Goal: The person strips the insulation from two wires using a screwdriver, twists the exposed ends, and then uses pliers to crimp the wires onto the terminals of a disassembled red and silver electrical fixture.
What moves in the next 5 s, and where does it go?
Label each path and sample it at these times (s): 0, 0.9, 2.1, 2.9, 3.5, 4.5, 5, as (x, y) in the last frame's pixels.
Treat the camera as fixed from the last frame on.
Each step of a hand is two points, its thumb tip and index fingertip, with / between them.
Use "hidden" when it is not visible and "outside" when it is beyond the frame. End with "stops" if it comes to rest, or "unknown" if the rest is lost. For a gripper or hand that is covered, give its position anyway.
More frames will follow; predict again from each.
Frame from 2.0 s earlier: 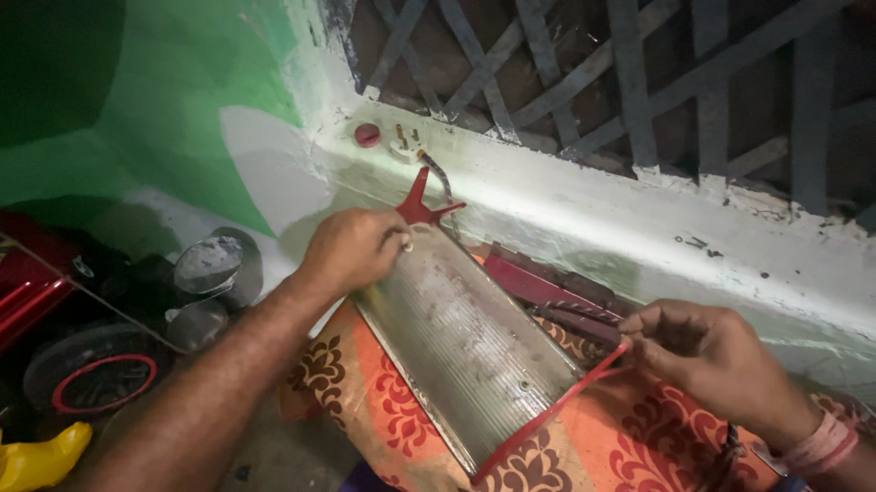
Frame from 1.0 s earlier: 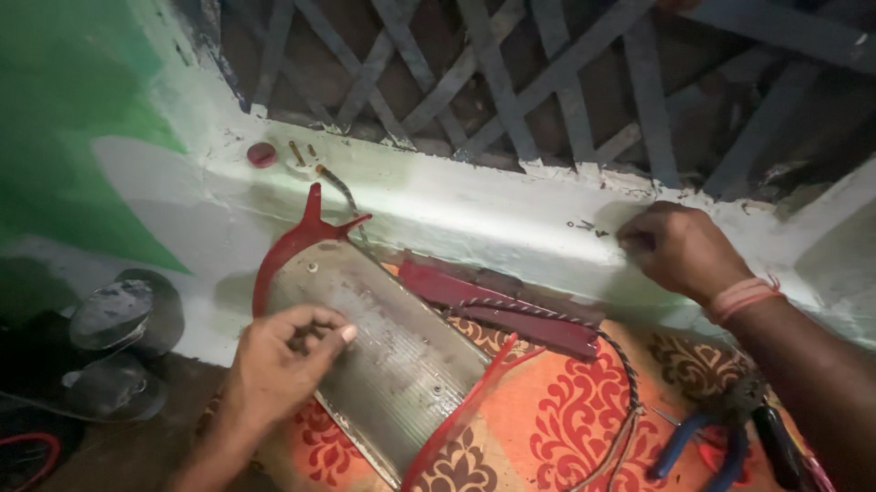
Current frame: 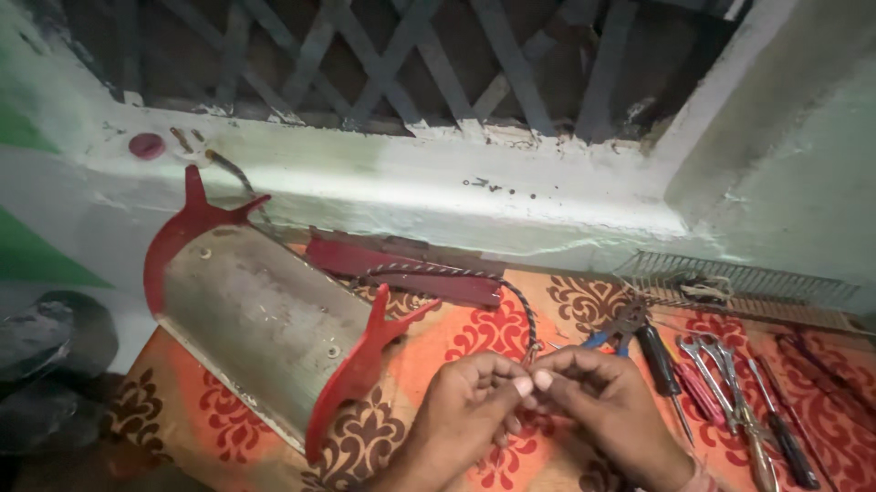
blue-handled pliers: (619, 335) (619, 335) (619, 335) (619, 335) (619, 335) (625, 364) (449, 388)
left hand: (525, 386)/(528, 385) (509, 379)/(514, 378) (529, 385)/(530, 387) (474, 393)/(464, 388) (455, 394)/(461, 390) (443, 430)/(446, 422) (407, 454)/(412, 444)
right hand: (547, 382)/(530, 372) (539, 387)/(527, 371) (592, 400)/(585, 381) (688, 351)/(695, 343) (668, 341)/(682, 335) (632, 366)/(658, 392) (452, 407)/(478, 414)

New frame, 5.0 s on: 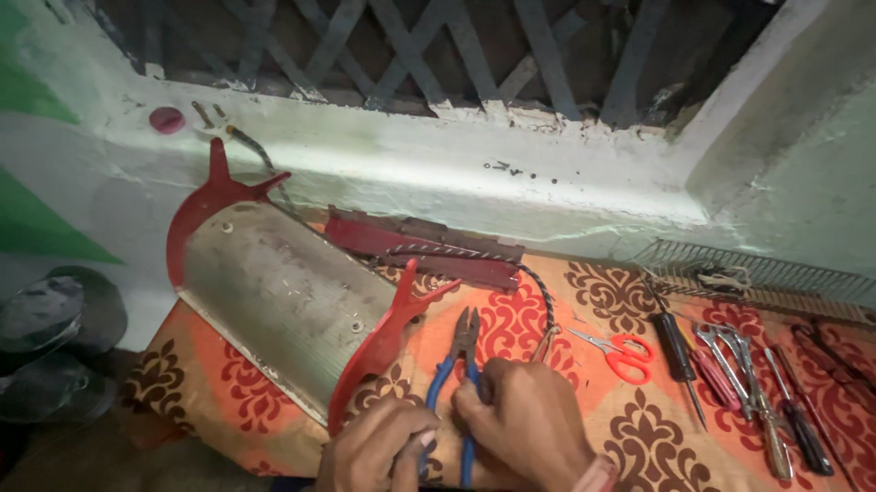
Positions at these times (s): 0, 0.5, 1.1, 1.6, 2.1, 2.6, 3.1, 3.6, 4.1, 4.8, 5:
blue-handled pliers: (460, 369) (450, 359) (450, 359) (450, 359) (450, 359) (450, 359) (450, 359) (447, 362) (481, 367) (479, 382) (471, 381)
left hand: (419, 431)/(425, 422) (423, 442)/(424, 438) (436, 420)/(440, 417) (434, 402)/(434, 401) (429, 406)/(432, 399) (432, 405)/(434, 405) (430, 403)/(433, 401) (433, 404)/(434, 400) (503, 450)/(505, 445) (457, 452)/(460, 445) (448, 447)/(451, 439)
right hand: (463, 387)/(488, 395) (496, 401)/(488, 378) (551, 403)/(564, 391) (516, 373)/(509, 375) (598, 376)/(600, 370) (571, 405)/(574, 380) (595, 410)/(576, 389) (444, 418)/(484, 422) (519, 420)/(538, 407) (509, 441)/(517, 418) (500, 449)/(511, 418)

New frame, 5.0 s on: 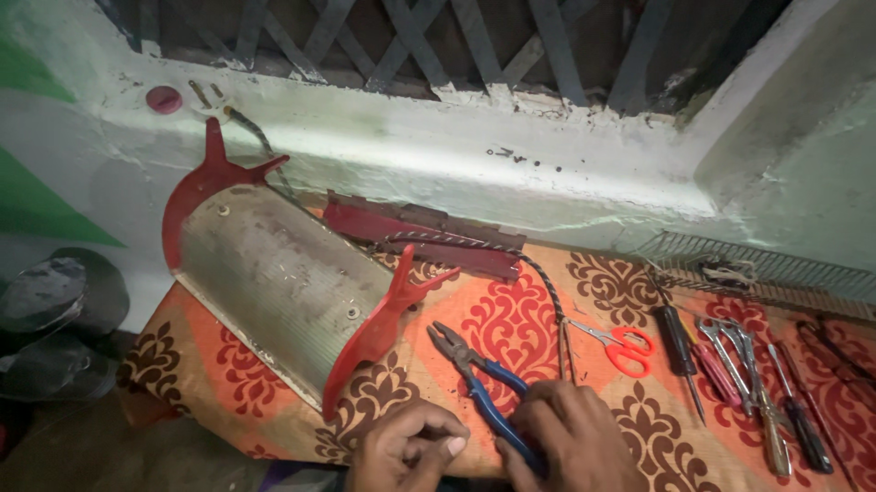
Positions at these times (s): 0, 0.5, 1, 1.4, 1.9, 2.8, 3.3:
blue-handled pliers: (479, 374) (478, 371) (479, 374) (479, 374) (469, 374) (469, 374) (458, 374)
left hand: (453, 439)/(456, 431) (445, 440)/(451, 433) (449, 439)/(452, 429) (448, 439)/(455, 432) (464, 436)/(464, 412) (448, 419)/(440, 411) (445, 410)/(444, 374)
right hand: (506, 444)/(518, 414) (510, 441)/(531, 379) (510, 439)/(527, 395) (509, 441)/(531, 391) (500, 443)/(482, 422) (487, 377)/(482, 367) (462, 342)/(452, 335)

